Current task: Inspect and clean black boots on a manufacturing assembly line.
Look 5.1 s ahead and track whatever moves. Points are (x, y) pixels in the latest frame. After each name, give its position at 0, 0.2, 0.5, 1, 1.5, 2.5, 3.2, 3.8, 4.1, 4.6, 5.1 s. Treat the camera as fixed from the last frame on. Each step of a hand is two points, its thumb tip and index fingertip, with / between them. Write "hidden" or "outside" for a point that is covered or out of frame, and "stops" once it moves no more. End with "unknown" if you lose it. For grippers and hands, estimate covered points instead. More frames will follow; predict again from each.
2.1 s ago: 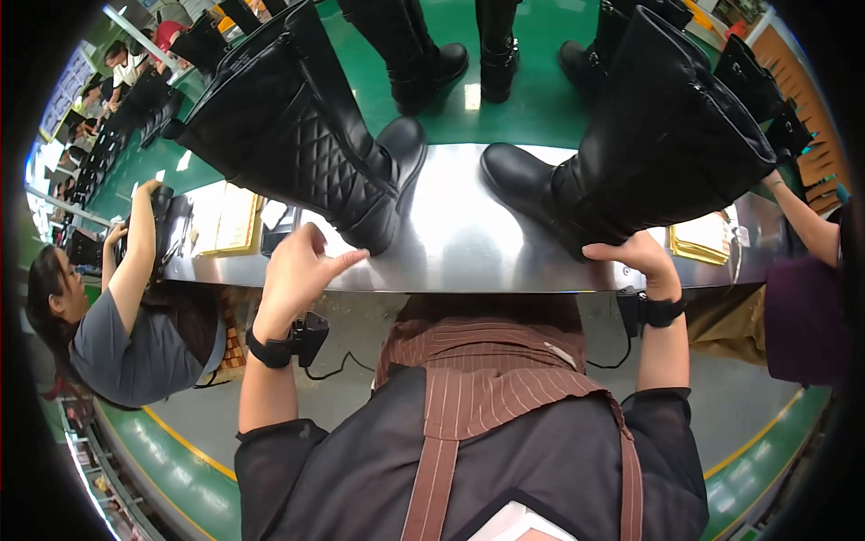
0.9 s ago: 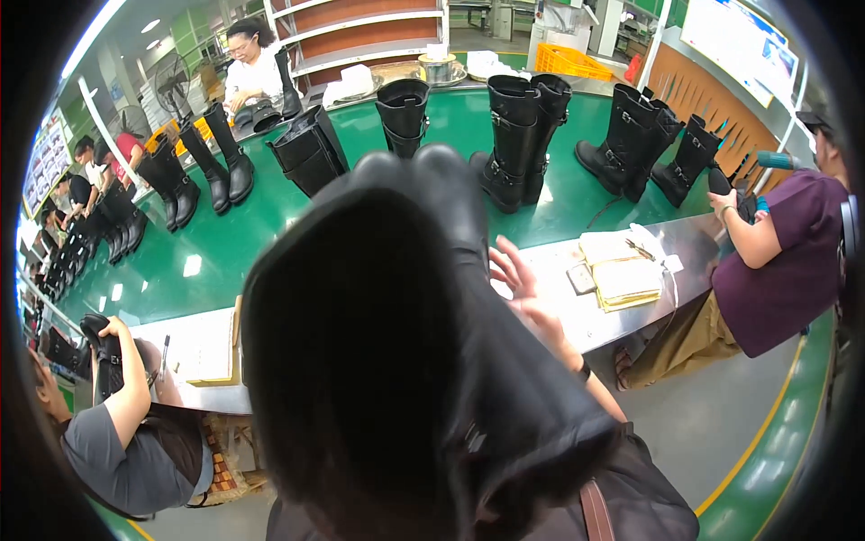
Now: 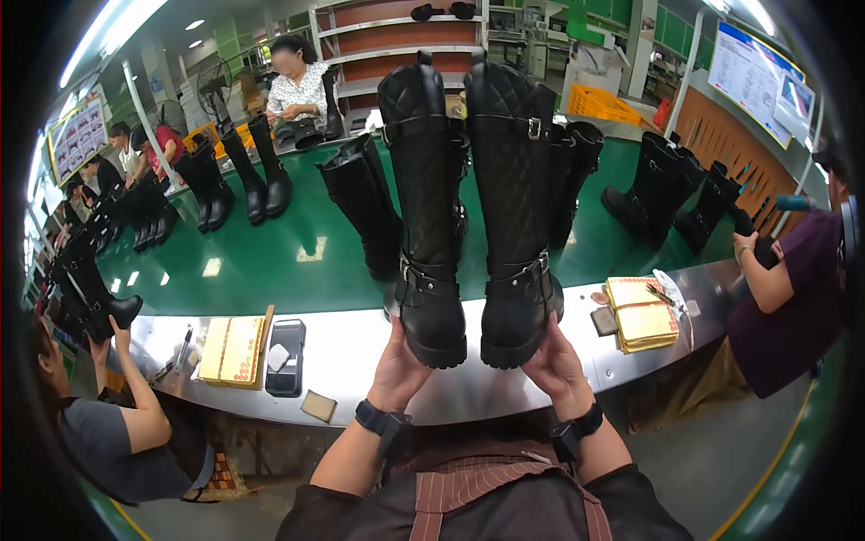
black quilted tall boot: (426, 223) (426, 220) (429, 228) (433, 248) (479, 243) (604, 200) (596, 203) (602, 201) (605, 205) (546, 241) (500, 266)
black quilted tall boot: (514, 223) (516, 217) (506, 222) (502, 260) (523, 300) (538, 253) (518, 266) (528, 276) (529, 279) (505, 269) (459, 246)
black buckled tall boot: (364, 206) (364, 206) (364, 206) (364, 206) (364, 206) (397, 167) (277, 199) (261, 210) (261, 213) stops
black buckled tall boot: (458, 176) (458, 176) (458, 176) (458, 176) (458, 176) (458, 176) (310, 207) (307, 218) (313, 216) (302, 218) (302, 218)
left hand: (389, 316)/(425, 301) (388, 317)/(422, 303) (394, 317)/(426, 303) (393, 315)/(425, 306) (427, 317)/(456, 311) (454, 228)/(402, 201) (301, 209)/(291, 208) (305, 235)/(292, 235) (316, 247)/(290, 242) (485, 351)/(468, 320) (488, 330)/(458, 285)
right hand: (553, 313)/(521, 303) (552, 309)/(524, 302) (546, 310)/(518, 302) (548, 306)/(521, 301) (523, 366)/(532, 287) (541, 357)/(557, 318) (540, 355)/(554, 320) (539, 350)/(560, 309) (540, 348)/(558, 307) (492, 333)/(504, 303) (493, 378)/(506, 362)

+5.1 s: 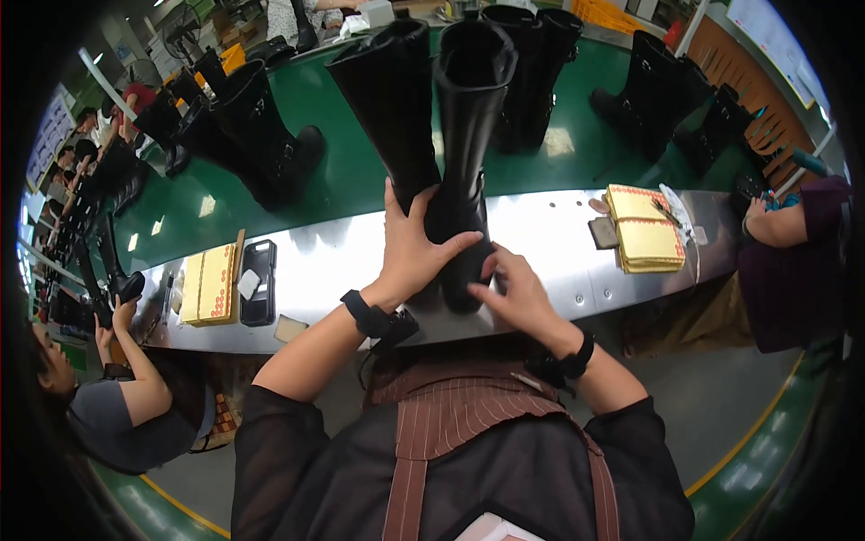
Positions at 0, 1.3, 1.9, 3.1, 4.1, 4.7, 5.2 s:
black quilted tall boot: (466, 156) (396, 44) (396, 39) (383, 35) stops
black quilted tall boot: (401, 128) (361, 42) (366, 41) (354, 41) stops
black quilted zip boot: (518, 74) (518, 74) (518, 74) (518, 74) (518, 74) (493, 82) (495, 62)
black quilted zip boot: (550, 68) (550, 68) (550, 68) (550, 68) (550, 68) (526, 84) (544, 68)
left hand: (469, 237)/(433, 185) (403, 80)/(378, 73) (405, 103)/(378, 93) (418, 258)/(408, 222) (394, 198)/(402, 201) (396, 198)/(404, 202) (386, 191)/(391, 193)
right hand: (476, 292)/(491, 274) (531, 193)/(531, 196) (523, 194)/(523, 198) (508, 188)/(508, 191) (491, 188)/(499, 179) (501, 60)/(526, 34) (486, 83)/(512, 76)

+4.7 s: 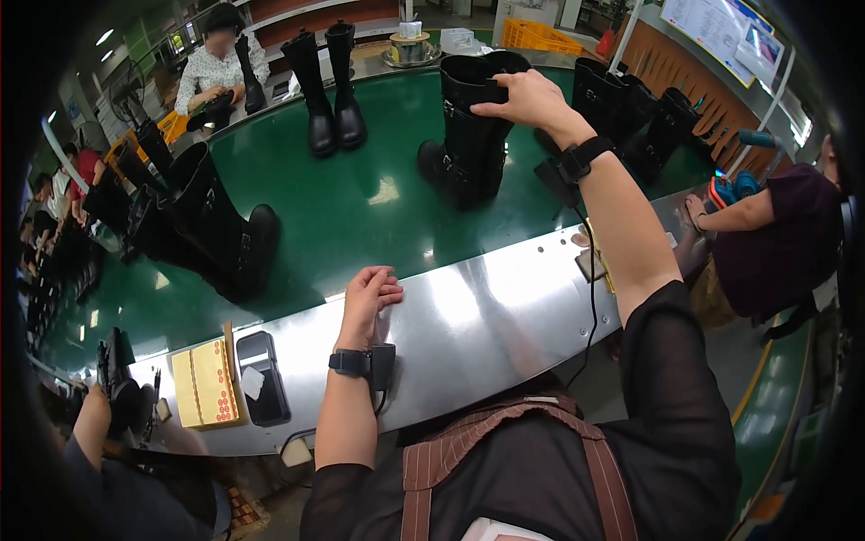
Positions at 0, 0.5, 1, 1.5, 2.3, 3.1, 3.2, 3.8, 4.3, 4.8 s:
black quilted zip boot: (464, 135) (470, 116) (442, 257) (441, 268) (378, 278) (379, 286) (378, 303) (388, 362) (412, 384) (399, 289)
black quilted zip boot: (500, 135) (511, 119) (523, 307) (541, 258) (588, 228) (607, 245) stops
left hand: (383, 269)/(390, 271) (369, 263)/(374, 263) (370, 261)/(372, 264) (489, 341)/(410, 251) (420, 339)/(392, 295) (381, 350)/(365, 301) (407, 412)/(400, 378) (402, 476)/(434, 473) (411, 489)/(439, 501) (398, 373)/(235, 334)
right hand: (476, 114)/(494, 83) (465, 142)/(488, 131) (477, 271)/(532, 237) (481, 315)/(501, 256) (627, 208)/(644, 190) (532, 318)/(524, 302) (463, 309)/(444, 286) (413, 357)/(376, 325) (445, 293)/(409, 269) (447, 299)/(445, 293)

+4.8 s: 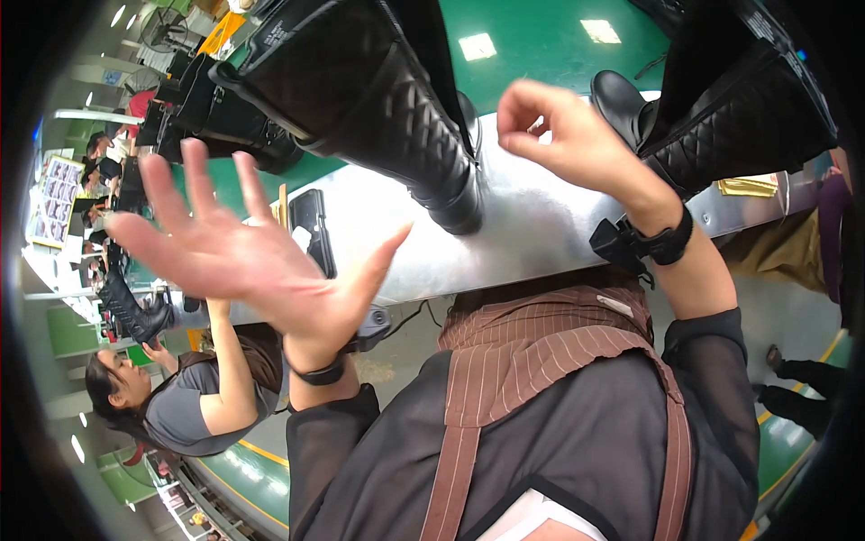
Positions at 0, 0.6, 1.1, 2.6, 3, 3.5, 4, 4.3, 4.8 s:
black quilted zip boot: (378, 108) (361, 130) (367, 117) (338, 155) (301, 167) stops
black quilted zip boot: (723, 108) (723, 108) (723, 108) (691, 101) (689, 101) (609, 66) (598, 70) (608, 71) (622, 74)
left hand: (396, 229)/(153, 202) (457, 201)/(431, 180) (457, 205)/(426, 178) (399, 237)/(363, 225) (477, 205)/(473, 207) (574, 134)/(546, 89) (541, 153)/(517, 108) (520, 166)/(516, 126) (562, 179)/(558, 182)
right hand: (506, 140)/(505, 133) (460, 175)/(475, 194) (434, 133)/(450, 166) (673, 196)/(681, 156) (657, 165)/(661, 148) (583, 167)/(584, 137) (580, 171)/(583, 143) (582, 174)/(586, 145) (581, 195)/(582, 147)

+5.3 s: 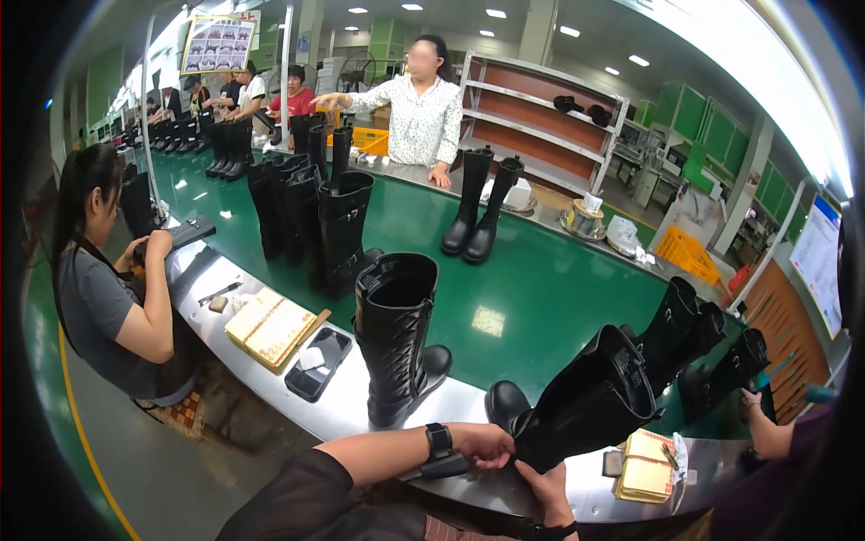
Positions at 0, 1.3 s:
left hand: (512, 452)/(500, 464) (521, 401)/(507, 417)

